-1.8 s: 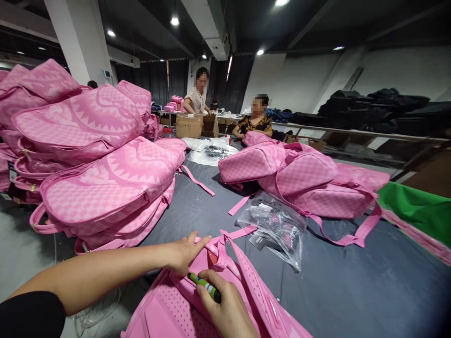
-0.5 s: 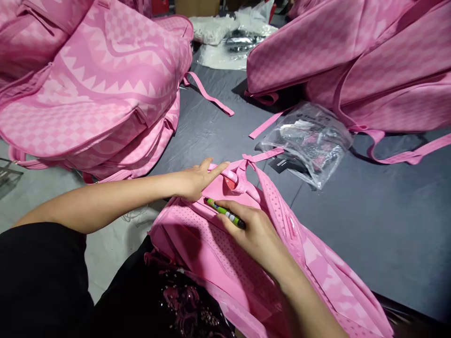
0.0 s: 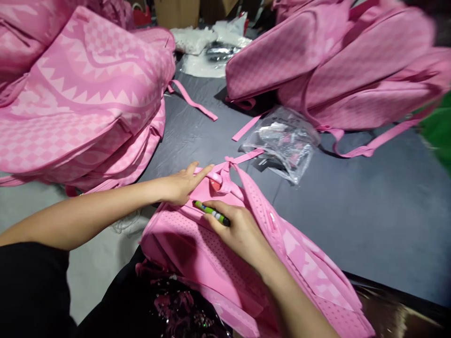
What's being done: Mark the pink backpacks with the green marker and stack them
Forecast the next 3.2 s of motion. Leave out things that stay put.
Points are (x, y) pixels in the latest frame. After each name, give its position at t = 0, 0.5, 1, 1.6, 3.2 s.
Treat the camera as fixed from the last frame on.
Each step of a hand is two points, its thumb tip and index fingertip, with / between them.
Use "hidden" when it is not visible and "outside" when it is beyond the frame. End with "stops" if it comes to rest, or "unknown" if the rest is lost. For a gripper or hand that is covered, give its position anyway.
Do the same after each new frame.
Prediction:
green marker: (211, 213) (254, 211) (289, 167) (303, 168) (255, 212)
pink patterned backpack: (240, 258) (231, 252) (216, 214) (226, 240) (228, 257)
black card tag: hidden hidden hidden (278, 151) (201, 206)
left hand: (184, 198)/(211, 166) (183, 198)/(210, 166) (181, 199)/(212, 166) (197, 198)/(212, 164) (183, 215)/(185, 199)
right hand: (204, 213)/(195, 204) (245, 197)/(233, 194) (268, 162)/(252, 163) (292, 160)/(273, 157) (213, 206)/(208, 212)

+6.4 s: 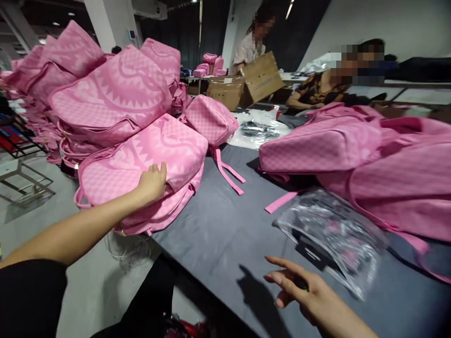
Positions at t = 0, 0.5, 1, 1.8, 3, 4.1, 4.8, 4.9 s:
green marker: (300, 284) outside outside outside outside outside outside outside
pink patterned backpack: (144, 161) (106, 75) outside (218, 299) (240, 337) (232, 285) (227, 280) (230, 280)
left hand: (165, 183)/(165, 163) outside/(15, 29) unknown
right hand: (268, 266)/(261, 256) (279, 334)/(276, 290) outside outside outside (286, 325)/(279, 323) (285, 317)/(278, 320) (284, 314)/(276, 318)

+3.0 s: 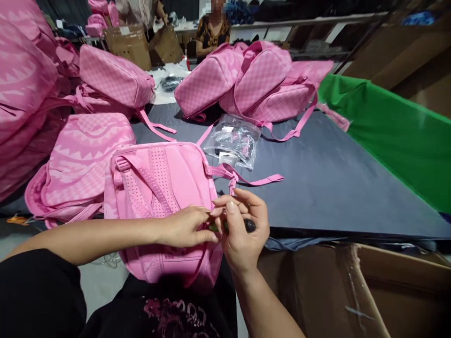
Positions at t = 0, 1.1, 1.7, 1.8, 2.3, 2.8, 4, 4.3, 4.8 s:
green marker: (231, 226) (228, 205) (228, 199) (227, 199) (223, 199) (235, 253) (192, 219) (188, 211) (195, 211)
pink patterned backpack: (163, 208) (159, 196) (160, 197) (161, 196) (168, 211) (163, 243) (178, 242) (179, 236) (179, 231)
left hand: (220, 238)/(219, 232) (198, 196)/(196, 199) (197, 197)/(195, 199) (198, 195)/(196, 199) (196, 195)/(195, 190) (199, 238)/(190, 226) (176, 201)/(187, 170) (176, 195)/(186, 168) (178, 190)/(190, 165)
right hand: (231, 204)/(236, 193) (208, 198)/(207, 201) (207, 194)/(207, 200) (207, 193)/(206, 200) (206, 193)/(210, 196) (202, 231)/(204, 209) (179, 224)/(176, 212) (180, 214)/(177, 209) (187, 214)/(183, 209)

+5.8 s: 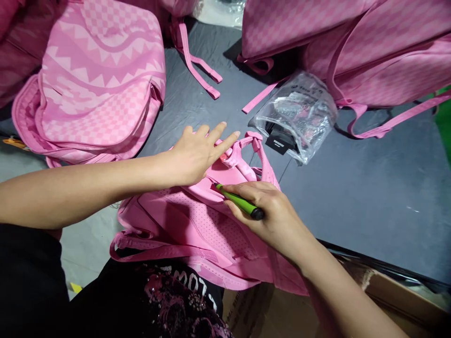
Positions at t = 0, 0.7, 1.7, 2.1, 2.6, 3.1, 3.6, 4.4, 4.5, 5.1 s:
green marker: (240, 202) (237, 201) (237, 206) (262, 209) (271, 230) (230, 204) (276, 188) (290, 154) (279, 152) (319, 139)
pink patterned backpack: (208, 221) (213, 223) (221, 223) (213, 221) (205, 219) (206, 217) (204, 216) (200, 214) (203, 215) (209, 218)
black card tag: (279, 142) (279, 142) (279, 142) (279, 142) (279, 142) (279, 142) (279, 142) (278, 140) (273, 142) (287, 136)
left hand: (204, 169)/(237, 135) (192, 172)/(240, 135) (184, 162)/(215, 126) (230, 168)/(279, 148) (217, 163)/(258, 140) (219, 164)/(254, 142) (221, 166)/(246, 139) (216, 171)/(240, 144) (216, 172)/(240, 145) (218, 180)/(242, 145)
right hand: (226, 201)/(220, 192) (224, 200)/(220, 190) (230, 202)/(220, 203) (245, 204)/(235, 193) (258, 217)/(245, 202) (238, 195)/(228, 194) (254, 180)/(253, 175) (296, 154)/(288, 145) (283, 151)/(279, 144) (309, 132)/(300, 134)

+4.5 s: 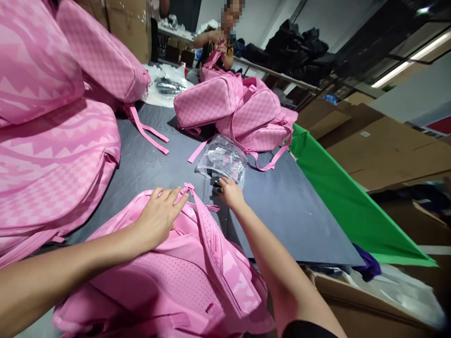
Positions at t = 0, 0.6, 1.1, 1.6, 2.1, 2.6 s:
green marker: (220, 190) (235, 182) (213, 218) (158, 243) (148, 248) (130, 231)
pink patterned backpack: (166, 272) (172, 274) (170, 300) (158, 298) (149, 292) (148, 294)
black card tag: (216, 180) (222, 178) (189, 214) hidden hidden hidden
left hand: (173, 220)/(187, 194) (176, 227)/(188, 194) (151, 221)/(151, 183) (131, 255)/(125, 205) (127, 258)/(119, 207) (125, 250)/(114, 207)
right hand: (222, 189)/(218, 184) (228, 179)/(225, 178) (196, 217)/(190, 212) (158, 248)/(154, 250) (144, 249)/(141, 246) (128, 238)/(127, 227)

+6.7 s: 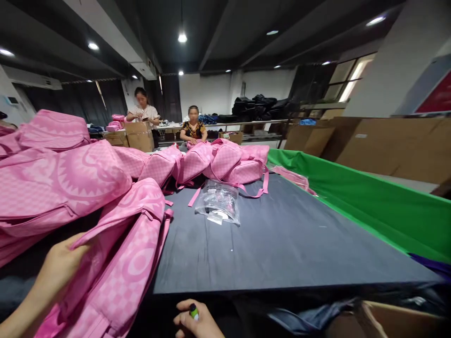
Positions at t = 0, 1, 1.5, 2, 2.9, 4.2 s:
green marker: (193, 313) (222, 293) (236, 284) (226, 276) (208, 263) (218, 255)
pink patterned backpack: (116, 263) (218, 245) (203, 273) (199, 278) (157, 301) (162, 291)
left hand: (90, 243)/(100, 233) (143, 289)/(161, 296) (163, 261)/(151, 236) (151, 268)/(149, 257) (198, 266)/(187, 258) (196, 263)/(188, 252)

